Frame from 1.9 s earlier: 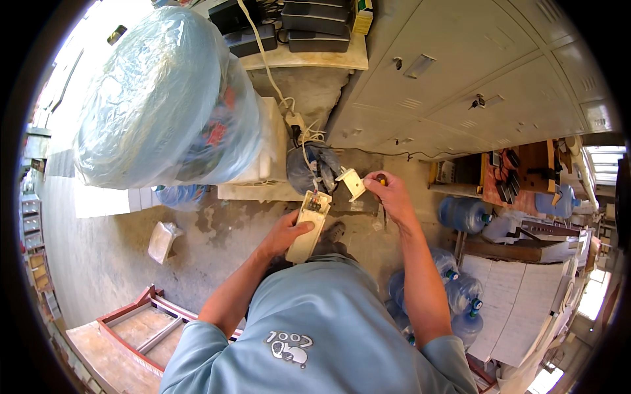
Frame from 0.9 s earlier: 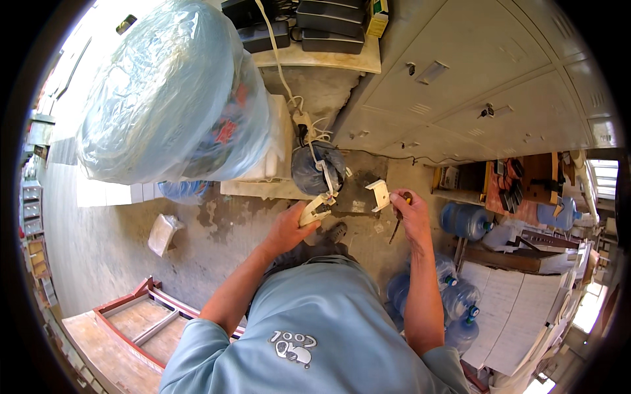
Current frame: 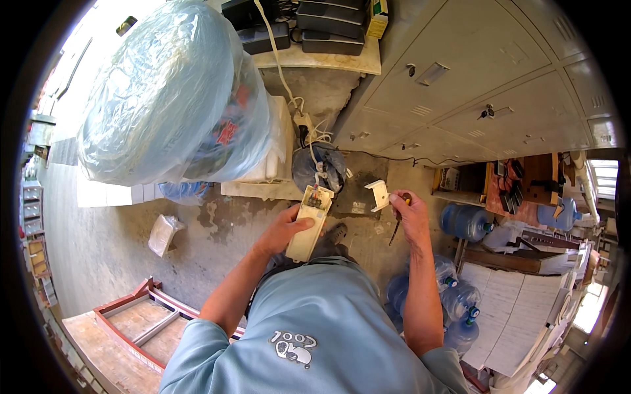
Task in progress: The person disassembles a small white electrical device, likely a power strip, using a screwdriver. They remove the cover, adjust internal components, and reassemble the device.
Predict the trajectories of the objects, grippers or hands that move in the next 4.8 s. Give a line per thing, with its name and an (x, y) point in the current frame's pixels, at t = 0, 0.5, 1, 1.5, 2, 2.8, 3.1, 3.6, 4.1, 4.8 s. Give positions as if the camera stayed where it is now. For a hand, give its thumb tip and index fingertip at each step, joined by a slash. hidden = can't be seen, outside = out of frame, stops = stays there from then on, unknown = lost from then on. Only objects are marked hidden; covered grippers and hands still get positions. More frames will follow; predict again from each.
cream power strip with cord: (310, 223) (311, 222) (317, 214) (317, 212) (308, 221) (307, 211) (301, 213) (293, 223) (279, 241) (281, 217)
small cream plastic cover: (379, 195) (378, 195) (376, 197) (380, 183) (389, 114) (369, 57) stops
yellow-handled screwdriver: (398, 220) (399, 220) (397, 219) (401, 211) (407, 162) (400, 183) (399, 189) (357, 180) (329, 189) (352, 199)
left hand: (312, 222)/(320, 212) (316, 224)/(320, 212) (320, 228)/(310, 219) (319, 226)/(309, 218) (315, 220)/(313, 212) (311, 209)/(316, 205) (309, 206)/(313, 203) (296, 220)/(306, 211) (278, 238)/(292, 232) (280, 231)/(272, 214)
right hand: (393, 196)/(392, 196) (391, 197)/(390, 197) (389, 198)/(388, 199) (394, 187)/(393, 187) (405, 124)/(402, 128) (392, 70)/(389, 79) (395, 146)/(394, 155) (349, 183)/(348, 174) (317, 194)/(317, 189) (340, 206)/(347, 203)

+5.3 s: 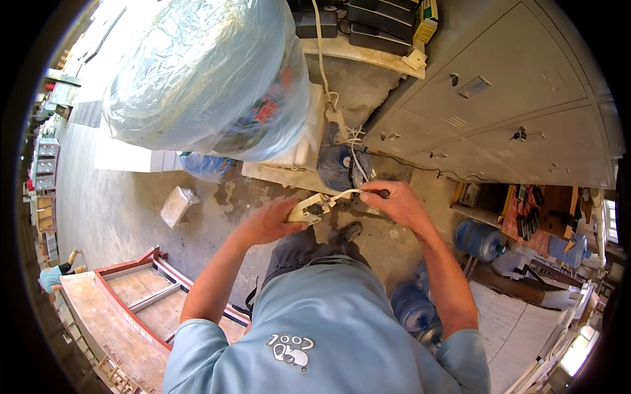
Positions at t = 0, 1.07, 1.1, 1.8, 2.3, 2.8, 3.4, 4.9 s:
cream power strip with cord: (310, 210) (315, 218) (316, 217) (304, 229) (305, 231) (309, 217) (356, 201) (381, 213)
yellow-handled screwdriver: (381, 194) (380, 194) (380, 194) (373, 187) (375, 190) (427, 219) (404, 230) (390, 239)
left hand: (305, 226)/(299, 209) (309, 236)/(308, 215) (309, 236)/(309, 215) (311, 229)/(318, 219) (314, 229)/(322, 224) (316, 218)/(317, 208) (354, 175)/(366, 184) (387, 221)/(381, 200)
right hand: (364, 197)/(364, 193) (362, 195)/(364, 193) (362, 195)/(363, 192) (356, 186)/(359, 186) (359, 189)/(362, 187) (425, 180)/(425, 187) (390, 218)/(384, 232) (372, 247)/(373, 233)

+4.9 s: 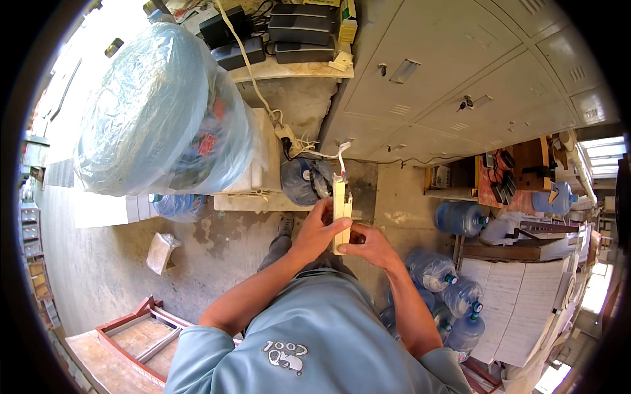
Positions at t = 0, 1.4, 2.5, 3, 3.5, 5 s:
cream power strip with cord: (341, 215) (332, 218) (326, 215) (330, 215) (334, 216) (316, 213)
yellow-handled screwdriver: (357, 237) (354, 242) (351, 242) (354, 239) (356, 239) (341, 243)
left hand: (347, 220)/(339, 202) (334, 217)/(333, 208) (322, 218)/(329, 205) (331, 215)/(330, 207) (336, 217)/(328, 210) (323, 223)/(326, 208)
right hand: (340, 249)/(339, 235) (336, 255)/(344, 240) (332, 255)/(345, 236) (336, 251)/(341, 239) (340, 251)/(340, 240) (325, 252)/(337, 231)

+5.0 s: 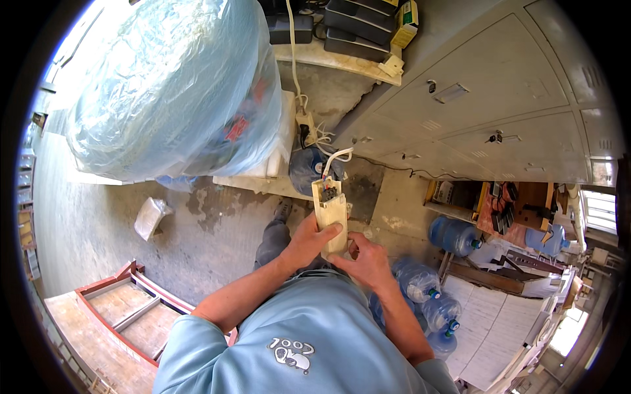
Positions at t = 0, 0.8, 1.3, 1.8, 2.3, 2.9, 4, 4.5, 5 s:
cream power strip with cord: (331, 216) (327, 223) (322, 228) (319, 229) (318, 235) (306, 232) (296, 226) (299, 228) (304, 229)
yellow-handled screwdriver: (351, 250) (407, 244) (415, 239) (424, 233) (424, 229) (423, 244) (411, 234) (404, 232) (386, 247)
left hand: (338, 228)/(342, 212) (332, 227)/(341, 214) (325, 234)/(336, 219) (322, 238)/(330, 222) (320, 242)/(333, 228) (307, 238)/(320, 225) (302, 234)/(304, 222) (306, 235)/(308, 225) (312, 239)/(309, 223)
right hand: (334, 257)/(349, 237) (413, 228)/(415, 218) (442, 222)/(436, 226) (465, 234)/(456, 236) (470, 242)/(457, 238) (445, 240)/(439, 246) (443, 252)/(440, 246) (438, 254)/(435, 244) (424, 261)/(422, 253)

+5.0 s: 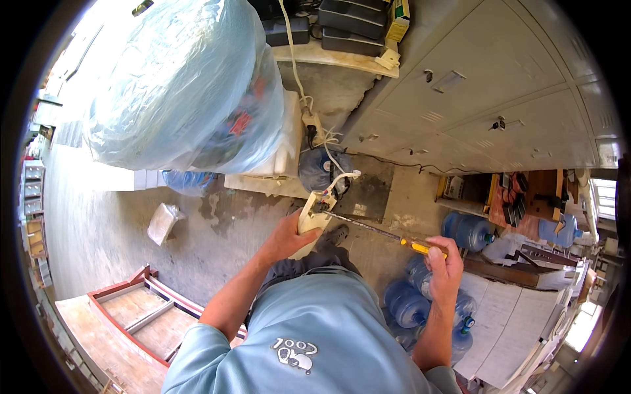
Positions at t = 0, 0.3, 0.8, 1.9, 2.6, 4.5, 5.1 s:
cream power strip with cord: (312, 223) (313, 223) (314, 224) (316, 214) (322, 205) (313, 210) (314, 231)
yellow-handled screwdriver: (392, 236) (391, 237) (387, 238) (396, 235) (388, 233) (417, 215) (409, 192)
left hand: (320, 232)/(316, 217) (320, 232)/(317, 218) (322, 232)/(319, 219) (323, 229)/(311, 214) (331, 225)/(313, 211) (314, 228)/(314, 207) (318, 240)/(323, 228)
right hand: (431, 249)/(429, 242) (431, 251)/(429, 245) (425, 253)/(424, 246) (432, 252)/(432, 247) (431, 243)/(426, 243) (455, 238)/(447, 231) (402, 191)/(400, 186)

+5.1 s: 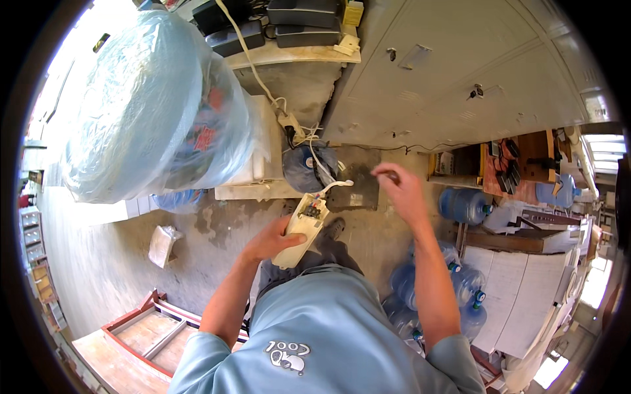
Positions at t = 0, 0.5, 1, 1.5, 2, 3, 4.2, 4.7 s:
cream power strip with cord: (301, 230) (294, 237) (298, 234) (298, 230) (284, 236) (281, 232) (296, 217) (298, 225)
yellow-handled screwdriver: (390, 176) (344, 191) (345, 197) (341, 207) (335, 199) (344, 196) (359, 193) (353, 204)
left hand: (305, 239)/(310, 226) (298, 240)/(308, 230) (297, 235)/(307, 232) (298, 230)/(300, 228) (283, 217)/(294, 236) (286, 232)/(291, 220) (297, 237)/(284, 214) (300, 242)/(286, 220)
right hand: (382, 177)/(380, 172) (330, 196)/(338, 206) (329, 203)/(331, 206) (327, 213)/(329, 211) (322, 208)/(323, 204) (328, 202)/(330, 203) (344, 192)/(343, 184) (345, 208)/(345, 198)

